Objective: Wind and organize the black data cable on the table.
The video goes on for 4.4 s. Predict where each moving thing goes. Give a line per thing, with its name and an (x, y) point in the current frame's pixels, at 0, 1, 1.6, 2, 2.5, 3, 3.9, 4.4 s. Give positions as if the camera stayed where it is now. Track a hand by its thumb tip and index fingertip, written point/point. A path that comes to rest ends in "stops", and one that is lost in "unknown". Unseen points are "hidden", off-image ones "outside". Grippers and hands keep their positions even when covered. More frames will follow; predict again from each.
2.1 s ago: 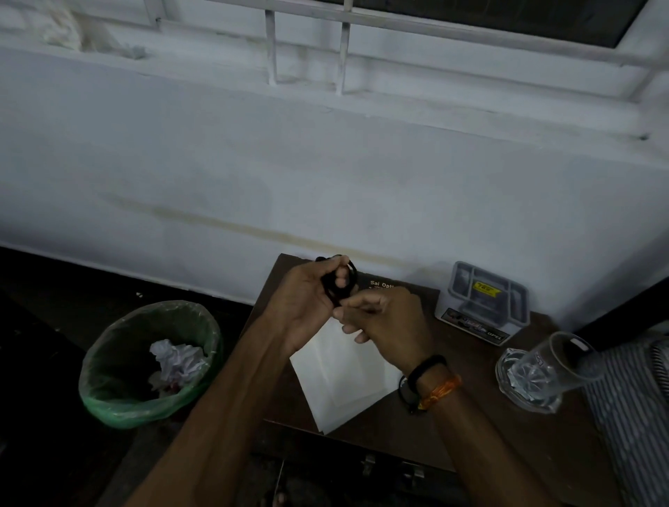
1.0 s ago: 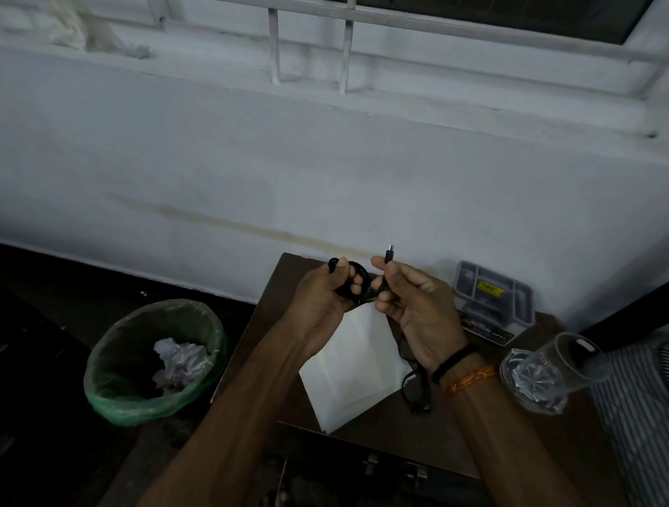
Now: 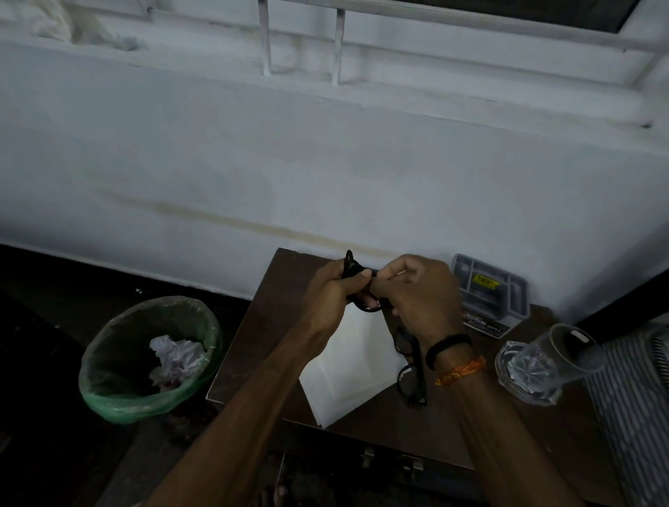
black data cable: (359, 282) (359, 283) (361, 276) (363, 277) (369, 277) (365, 279) (373, 287) (384, 284)
left hand: (365, 273)/(376, 281) (365, 262)/(383, 272) (357, 257)/(369, 273) (361, 256)/(371, 276) (367, 262)/(377, 269) (366, 263)/(370, 264) (371, 276)/(368, 269) (375, 284)/(382, 258)
right hand: (370, 278)/(379, 280) (375, 274)/(368, 258) (389, 273)/(377, 264) (392, 273)/(382, 262) (387, 278)/(387, 268) (385, 276)/(382, 268) (382, 296)/(375, 282) (391, 286)/(386, 278)

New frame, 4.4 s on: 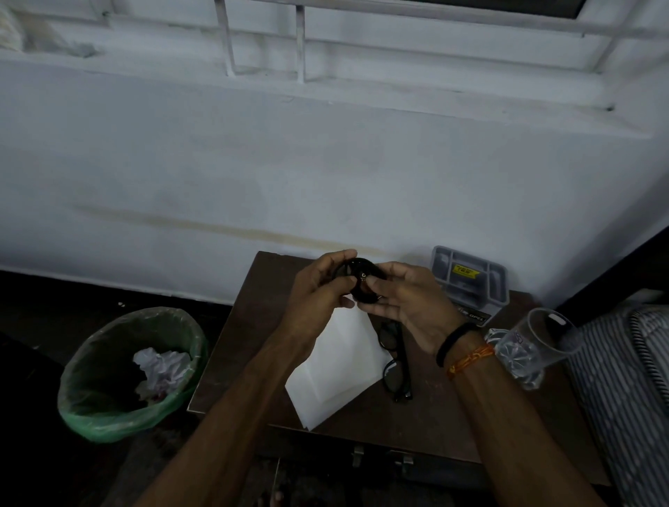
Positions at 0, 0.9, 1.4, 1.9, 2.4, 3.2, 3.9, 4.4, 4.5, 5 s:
black data cable: (361, 280) (400, 303) (429, 316) (428, 318) (424, 315) (460, 339) (457, 358) (454, 357) (453, 356) (459, 349)
left hand: (352, 281)/(357, 255) (398, 306)/(405, 293) (428, 315)/(425, 312) (424, 315)/(416, 311) (420, 313)/(410, 312) (459, 334)/(460, 327) (449, 337)/(449, 332) (445, 345)/(448, 340) (446, 348)/(447, 338) (446, 353)/(450, 347)
right hand: (368, 282)/(363, 275) (404, 315)/(402, 292) (435, 316)/(429, 302) (453, 308)/(434, 302) (450, 308)/(439, 298) (473, 340)/(467, 329) (464, 360)/(466, 375) (463, 358)/(464, 363) (464, 356)/(465, 358) (470, 351)/(476, 338)

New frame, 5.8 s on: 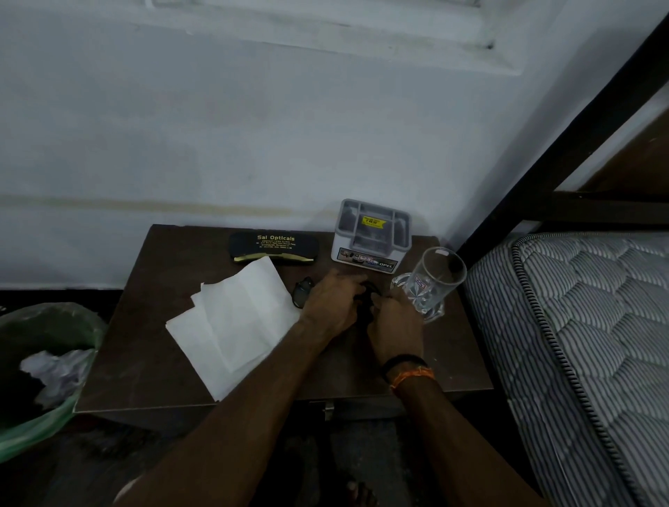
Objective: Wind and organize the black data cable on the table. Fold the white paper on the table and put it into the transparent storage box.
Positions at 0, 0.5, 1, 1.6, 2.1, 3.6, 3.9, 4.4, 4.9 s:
black data cable: (365, 301) (363, 304) (360, 311) (363, 309) (366, 308) (365, 308) (367, 303) (371, 296) (347, 301)
left hand: (358, 299)/(367, 284) (354, 305)/(365, 292) (355, 304)/(363, 299) (360, 310)/(364, 298) (359, 305)/(362, 294) (353, 302)/(367, 287) (346, 295)/(367, 277) (287, 252)/(302, 246) (247, 293)/(253, 280)
right hand: (377, 306)/(371, 299) (375, 305)/(373, 308) (375, 310)/(375, 315) (369, 309)/(373, 324) (370, 316)/(373, 319) (363, 320)/(376, 298) (363, 311)/(379, 311) (362, 303)/(385, 304) (328, 313)/(346, 321)

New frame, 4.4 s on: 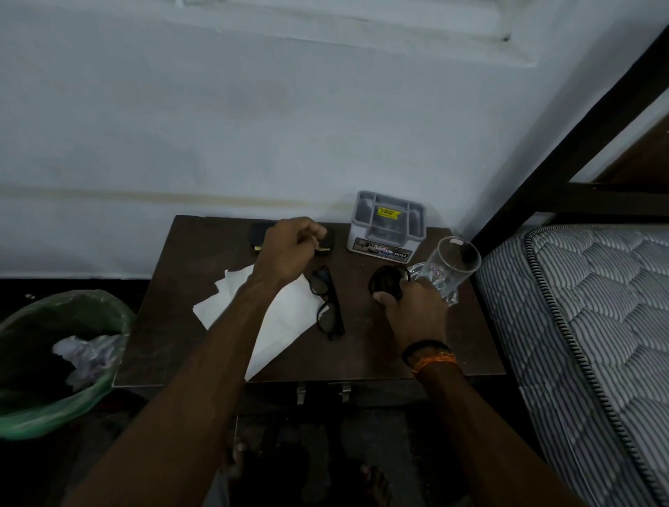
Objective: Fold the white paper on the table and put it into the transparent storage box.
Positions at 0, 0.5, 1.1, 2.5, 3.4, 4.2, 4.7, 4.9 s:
black data cable: (387, 283) (362, 288) (352, 289) stops
white paper napkin: (284, 316) (284, 316) (246, 311) (220, 335) (235, 326) (227, 316) (226, 314) (222, 313)
white paper napkin: (210, 310) (210, 310) (232, 365) (234, 370) (254, 362) (248, 312) stops
left hand: (307, 241)/(321, 235) (268, 280)/(273, 267) (239, 283)/(233, 276) (226, 295)/(231, 278) (239, 289)/(238, 273) (238, 284)/(231, 263) (238, 279)/(224, 261) (243, 281)/(230, 256)
right hand: (378, 290)/(400, 291) (346, 299)/(364, 306) (278, 349)/(297, 318) (253, 343)/(295, 307) (272, 317)/(291, 298) (273, 298)/(276, 286) (280, 288)/(278, 278) (270, 284)/(271, 281)

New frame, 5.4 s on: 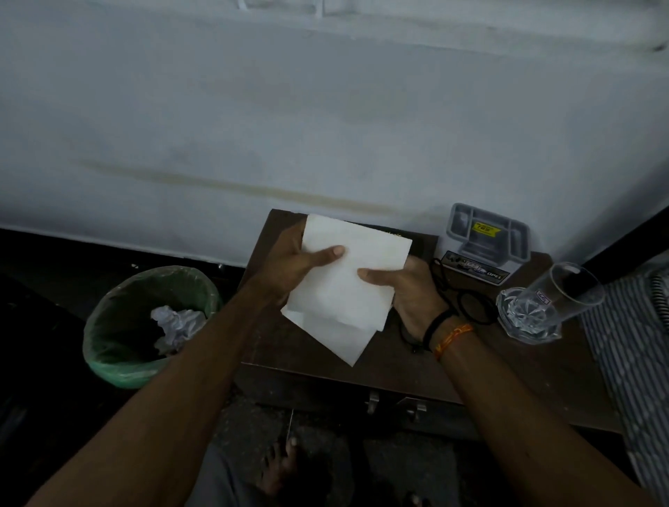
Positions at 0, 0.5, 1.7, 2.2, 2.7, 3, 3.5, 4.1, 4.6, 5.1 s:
white paper napkin: (348, 272) (353, 281) (372, 262) (400, 233) (448, 235) (500, 203) (526, 181) (515, 184) (509, 191) (513, 190)
left hand: (342, 249)/(338, 231) (335, 289)/(339, 275) (344, 262)/(351, 262) (379, 266)/(376, 257) (429, 257)/(418, 243) (467, 251)/(456, 236) (492, 253)/(477, 207) (482, 210)/(476, 203) (483, 217)/(477, 206) (492, 216)/(484, 198)
right hand: (360, 273)/(362, 250) (363, 290)/(362, 277) (399, 248)/(396, 257) (414, 239)/(415, 234) (436, 251)/(436, 250) (483, 229)/(495, 223) (515, 208)/(532, 197) (503, 204)/(523, 199) (501, 221)/(521, 207) (497, 216)/(516, 201)

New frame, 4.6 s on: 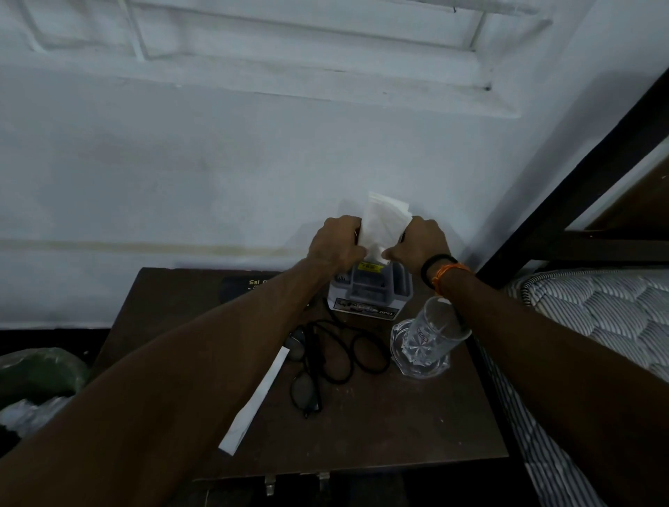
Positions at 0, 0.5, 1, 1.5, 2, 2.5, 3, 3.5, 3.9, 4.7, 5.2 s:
white paper napkin: (384, 227) (385, 227) (385, 236) (382, 241) (374, 246) stops
white paper napkin: (255, 399) (255, 399) (255, 399) (255, 399) (255, 399) (217, 391) (195, 379) (183, 347) (203, 354) (215, 360) (220, 333)
left hand: (365, 254)/(360, 241) (373, 253)/(365, 234) (372, 251)/(367, 231) (365, 251)/(362, 237) (319, 248)/(319, 237) (215, 340)/(212, 338) (211, 343)/(180, 306) (186, 334)/(188, 314) (198, 348)/(201, 326) (191, 322)/(202, 339) (221, 340)/(196, 328)
right hand: (384, 256)/(401, 238) (377, 252)/(395, 234) (385, 253)/(393, 239) (387, 255)/(390, 249) (370, 244)/(364, 227) (237, 366)/(265, 328) (215, 355)/(232, 337) (222, 353)/(222, 322) (235, 342)/(237, 317) (277, 336)/(255, 337) (250, 325)/(268, 297)

